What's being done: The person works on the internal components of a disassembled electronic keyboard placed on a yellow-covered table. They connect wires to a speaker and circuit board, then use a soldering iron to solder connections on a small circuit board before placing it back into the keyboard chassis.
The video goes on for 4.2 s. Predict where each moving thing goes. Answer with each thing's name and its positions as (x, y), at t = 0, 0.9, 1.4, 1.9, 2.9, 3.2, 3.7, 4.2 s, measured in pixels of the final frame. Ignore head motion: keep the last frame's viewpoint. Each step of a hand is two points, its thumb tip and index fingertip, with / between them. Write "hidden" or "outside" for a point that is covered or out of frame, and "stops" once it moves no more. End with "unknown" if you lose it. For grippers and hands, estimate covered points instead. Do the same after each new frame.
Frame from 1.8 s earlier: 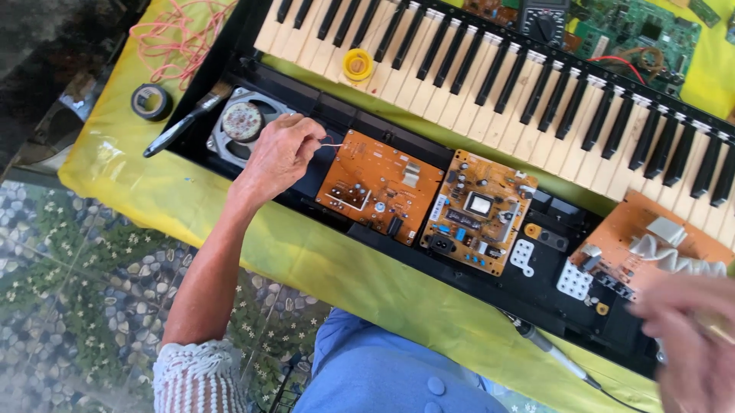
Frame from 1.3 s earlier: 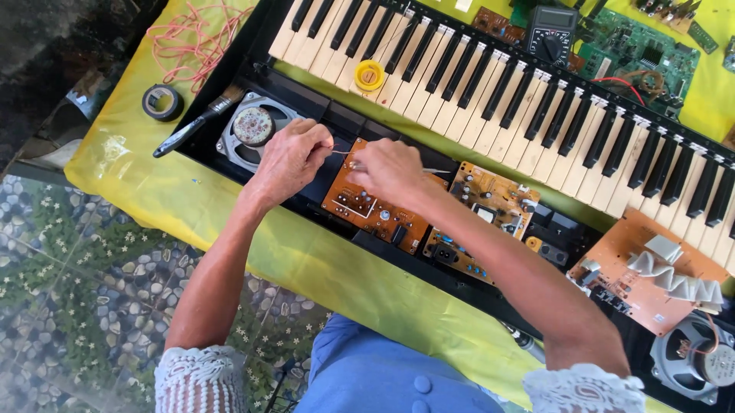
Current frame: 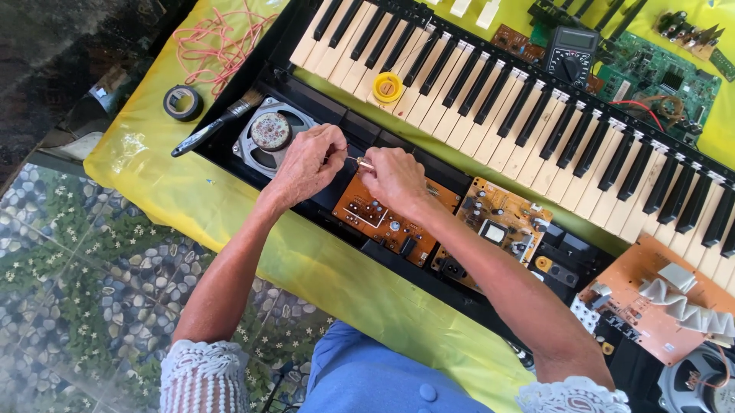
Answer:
slim screwdriver with brass cap: (367, 165) (348, 124) (413, 103) (416, 148) (352, 136) (353, 134) (355, 122) (359, 141)
right hand: (366, 178)/(367, 174) (340, 134)/(342, 130) (356, 112)/(357, 119) (380, 171)/(380, 169) (346, 152)/(345, 156) (350, 144)/(352, 147) (349, 134)/(344, 129) (368, 142)/(366, 143)

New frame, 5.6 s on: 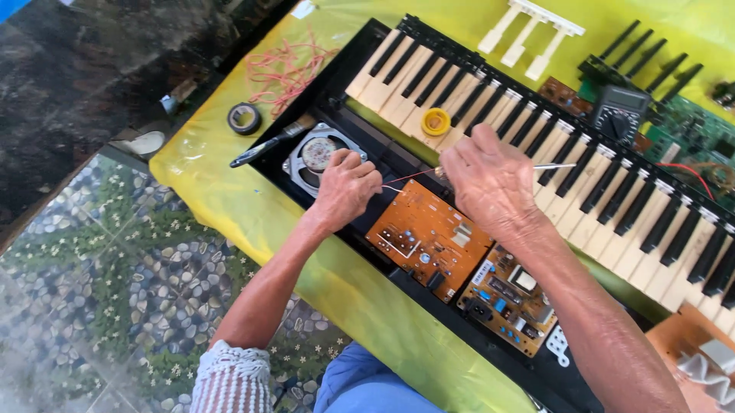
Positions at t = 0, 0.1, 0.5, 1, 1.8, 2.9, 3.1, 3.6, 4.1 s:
slim screwdriver with brass cap: (508, 169) (504, 164) (497, 173) (502, 185) (506, 164) (508, 160) (506, 155) (505, 159) (498, 170)
thin red speaker wire: (409, 177) (409, 173) (409, 179) (431, 189) (430, 178) (427, 176) (426, 170) (428, 170) (435, 178)
left hand: (387, 186)/(371, 186) (386, 186)/(370, 186) (383, 185)/(371, 185) (383, 191)/(372, 186) (416, 180)/(417, 191) (412, 179)/(413, 189) (410, 172)/(413, 182) (406, 172)/(411, 173) (429, 173)/(431, 176)
right hand: (462, 164)/(462, 175) (462, 157)/(464, 172) (462, 170)/(464, 179) (460, 187)/(463, 193) (452, 164)/(464, 173) (460, 157)/(463, 167) (453, 153)/(459, 158) (449, 158)/(450, 156) (444, 164)/(454, 177)

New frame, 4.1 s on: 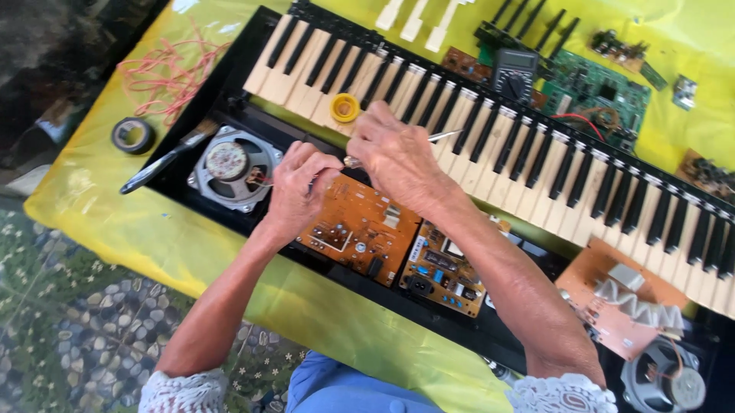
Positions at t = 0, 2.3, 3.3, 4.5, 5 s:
slim screwdriver with brass cap: (404, 148) hidden (426, 157) (411, 158) (430, 144)
left hand: (337, 163)/(340, 165) (283, 167)/(271, 189) (327, 177)/(328, 179) (309, 170)/(297, 183) (322, 170)/(312, 180)

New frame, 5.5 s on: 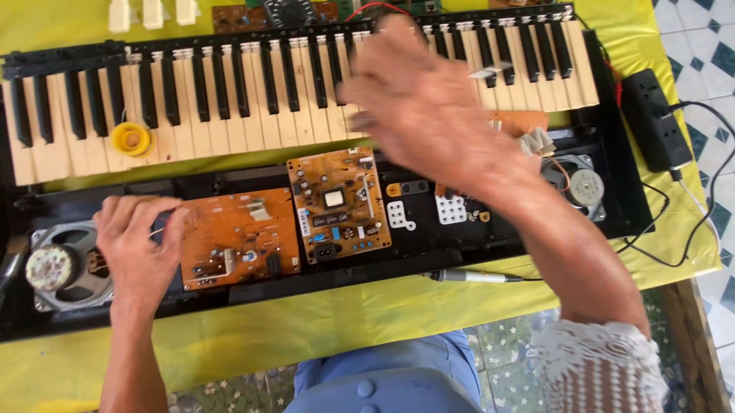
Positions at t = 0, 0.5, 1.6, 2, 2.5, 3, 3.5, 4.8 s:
orange circuit board with folded ribbon cable: (523, 133) (523, 133) (523, 133) (523, 133) (523, 133) (523, 133) (523, 133) (487, 156)
slim screwdriver with brass cap: (482, 73) (529, 185) (249, 171) (251, 166) (236, 175) (236, 162) (422, 183) (567, 123)
thin red speaker wire: hidden hidden (172, 210) (193, 203) (174, 208) (177, 194) (191, 217) (191, 217)
thin pale pink speaker wire: (157, 231) (166, 225) (119, 259) (134, 242) stops
left hand: (182, 203)/(178, 207) (185, 214)/(161, 198) (157, 217)/(162, 218) (185, 204)/(189, 208) (179, 202)/(184, 215) (172, 189)/(178, 202) (281, 199)/(235, 159) (444, 164)/(432, 143)
right hand: (353, 100)/(356, 102) (487, 189)/(489, 166) (218, 200)/(213, 191) (207, 182)/(207, 182) (187, 194)/(197, 195) (193, 168)/(179, 158) (395, 217)/(394, 169) (546, 136)/(548, 146)

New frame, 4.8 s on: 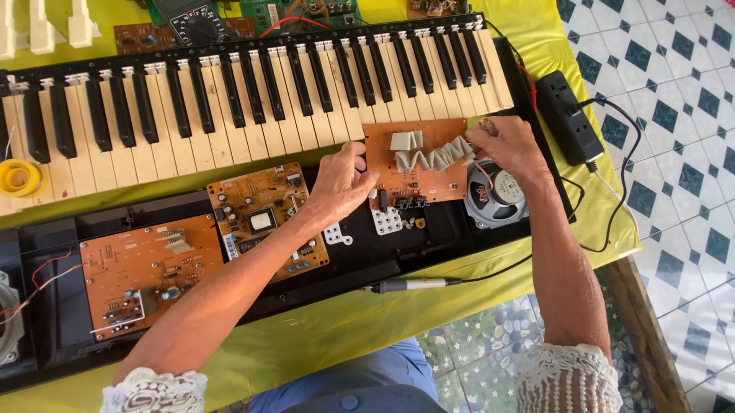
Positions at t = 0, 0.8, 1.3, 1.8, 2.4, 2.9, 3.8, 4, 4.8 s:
orange circuit board with folded ribbon cable: (417, 163) (447, 269) (472, 281) (478, 278) (470, 291) (465, 287) (465, 289) (465, 285) (459, 282)
slim screwdriver with brass cap: (487, 126) (496, 199) (492, 206) (508, 178) (427, 209) (426, 207) (420, 210) (425, 191) (419, 194)
left hand: (375, 174)/(364, 153) (400, 292)/(408, 278) (435, 314)/(447, 303) (442, 311)/(455, 302) (437, 311)/(449, 297) (434, 304)/(444, 290) (433, 301)/(443, 291) (432, 300)/(442, 286) (427, 291)/(440, 283)
right hand: (470, 139)/(473, 149) (481, 208)/(475, 211) (477, 217)/(485, 224) (492, 187)/(491, 184) (410, 216)/(412, 209) (409, 215)/(408, 209) (403, 220)/(405, 209) (412, 195)/(423, 182) (403, 199)/(413, 189)

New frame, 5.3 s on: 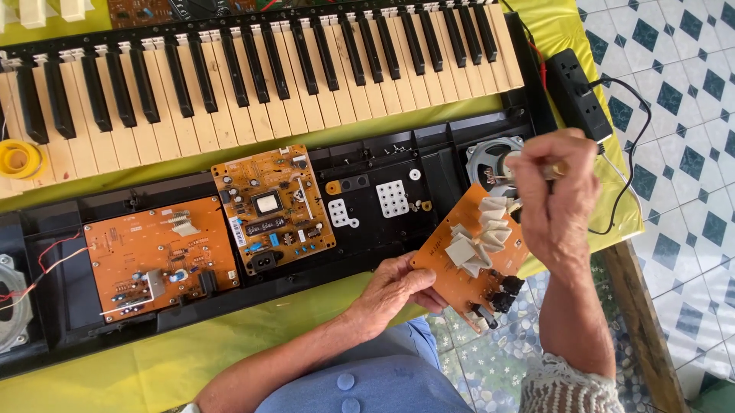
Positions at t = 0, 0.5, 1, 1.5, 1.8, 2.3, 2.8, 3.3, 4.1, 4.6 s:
orange circuit board with folded ribbon cable: (472, 255) (403, 209) (394, 199) (399, 191) (405, 183) (398, 195) (391, 199) (387, 203) stops
slim screwdriver with brass cap: (537, 172) (509, 193) (478, 211) (485, 208) (489, 204) (475, 210) (460, 212) (453, 212) (450, 211) (447, 213)
left hand: (432, 275)/(443, 272) (356, 215)/(369, 208) (345, 195)/(353, 195) (344, 180)/(340, 161) (341, 174)/(339, 151) (335, 189)/(331, 157) (340, 186)/(342, 162) (335, 187)/(334, 173) stops
right hand: (517, 155)/(528, 151) (490, 189)/(489, 182) (449, 223)/(456, 195) (451, 220)/(460, 196) (455, 215)/(465, 192) (444, 223)/(455, 197) (440, 226)/(446, 195) (435, 221)/(438, 195) (434, 217)/(437, 194) (430, 216)/(432, 196)

